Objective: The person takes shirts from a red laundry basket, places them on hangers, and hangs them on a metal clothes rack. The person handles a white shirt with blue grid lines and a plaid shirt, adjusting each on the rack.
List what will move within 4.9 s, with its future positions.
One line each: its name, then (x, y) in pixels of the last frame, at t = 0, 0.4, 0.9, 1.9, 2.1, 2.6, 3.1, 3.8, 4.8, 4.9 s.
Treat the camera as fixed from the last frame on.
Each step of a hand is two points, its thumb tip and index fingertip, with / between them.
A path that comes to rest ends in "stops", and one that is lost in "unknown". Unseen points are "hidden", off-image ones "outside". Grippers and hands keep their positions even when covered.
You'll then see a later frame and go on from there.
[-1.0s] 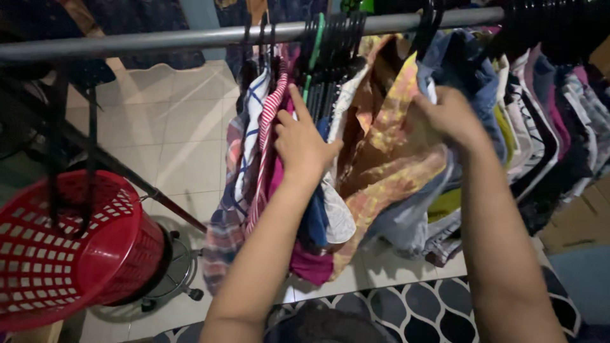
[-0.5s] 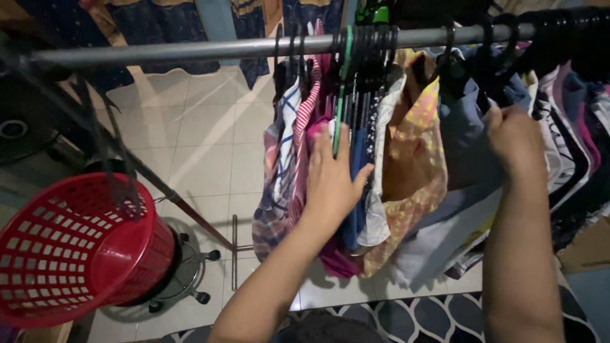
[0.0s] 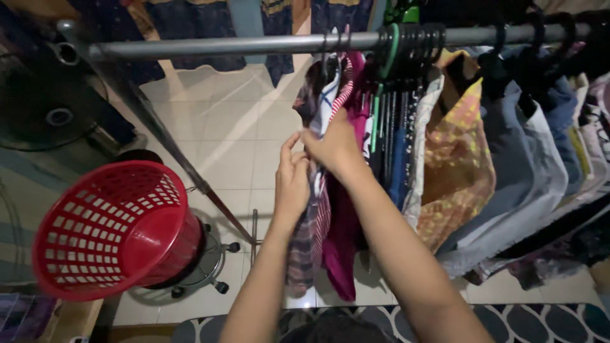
bunch of plaid, grid and red-striped shirts on hangers: (315, 171) (296, 174) (314, 248) (412, 265) (396, 225) (361, 161) (382, 164) (357, 169) (377, 151) (377, 151)
yellow and orange patterned shirt: (456, 157) (456, 157) (456, 157) (456, 157) (456, 157) (456, 157) (456, 157) (403, 160) (406, 126) (406, 126)
bunch of magenta, dark and blue tops on hangers: (381, 157) (381, 157) (372, 156) (277, 149) (269, 148) (292, 152) (292, 152) (291, 159) (290, 148) (293, 146)
gray and pale blue shirts on hangers: (515, 171) (515, 171) (515, 171) (515, 171) (515, 171) (515, 171) (515, 171) (515, 171) (496, 145) (487, 152)
left hand: (301, 154)/(295, 131) (265, 144)/(266, 130) (435, 138)/(438, 122) (313, 96)/(305, 82) (318, 95)/(314, 89) (365, 106)/(359, 90) (361, 99)/(353, 82) (268, 115)/(259, 117) (329, 136)/(313, 98) (339, 134)/(322, 98)
right hand: (303, 129)/(337, 114) (304, 138)/(316, 119) (347, 277)/(345, 240) (535, 332)/(524, 288) (459, 232)/(457, 199) (372, 113)/(383, 95) (445, 104)/(441, 115) (386, 140)/(382, 124) (517, 134)/(534, 114) (485, 135)/(501, 113)

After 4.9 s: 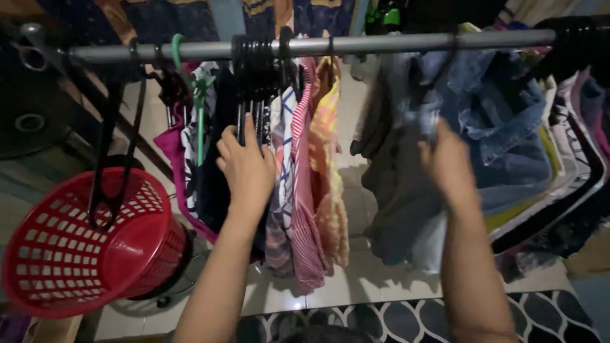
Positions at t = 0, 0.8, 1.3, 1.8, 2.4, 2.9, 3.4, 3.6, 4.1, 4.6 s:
bunch of magenta, dark and blue tops on hangers: (217, 162) (259, 165) (259, 165) (259, 165) (259, 165) (259, 165) (259, 165) (250, 180) (235, 189) (207, 204)
blue denim shirt: (500, 143) (457, 179) (451, 182) (557, 132) (557, 132) (482, 160) (449, 163) stops
bunch of yellow, white and black tops on hangers: (567, 152) (476, 165) (453, 177) (474, 182) (457, 176) (490, 166) stops
dark denim and magenta shirts on hangers: (596, 114) (548, 140) (531, 140) (530, 138) (512, 158) (528, 136) (528, 136) (528, 136) (528, 136) hidden
bunch of dark patterned and pink clothes on hangers: hidden outside outside outside outside outside (580, 143) (580, 143) hidden hidden
left hand: (269, 148)/(248, 114) (500, 133)/(509, 103) (474, 120)/(450, 85) (527, 124)/(565, 92) (533, 139)/(536, 97) (490, 154)/(483, 129) (247, 160)/(241, 155) (245, 155)/(232, 150) (210, 160)/(214, 141) (187, 162)/(170, 138)
right hand: (420, 143)/(433, 122) (470, 140)/(475, 124) (585, 112)/outside (544, 129)/(578, 93) outside outside unknown

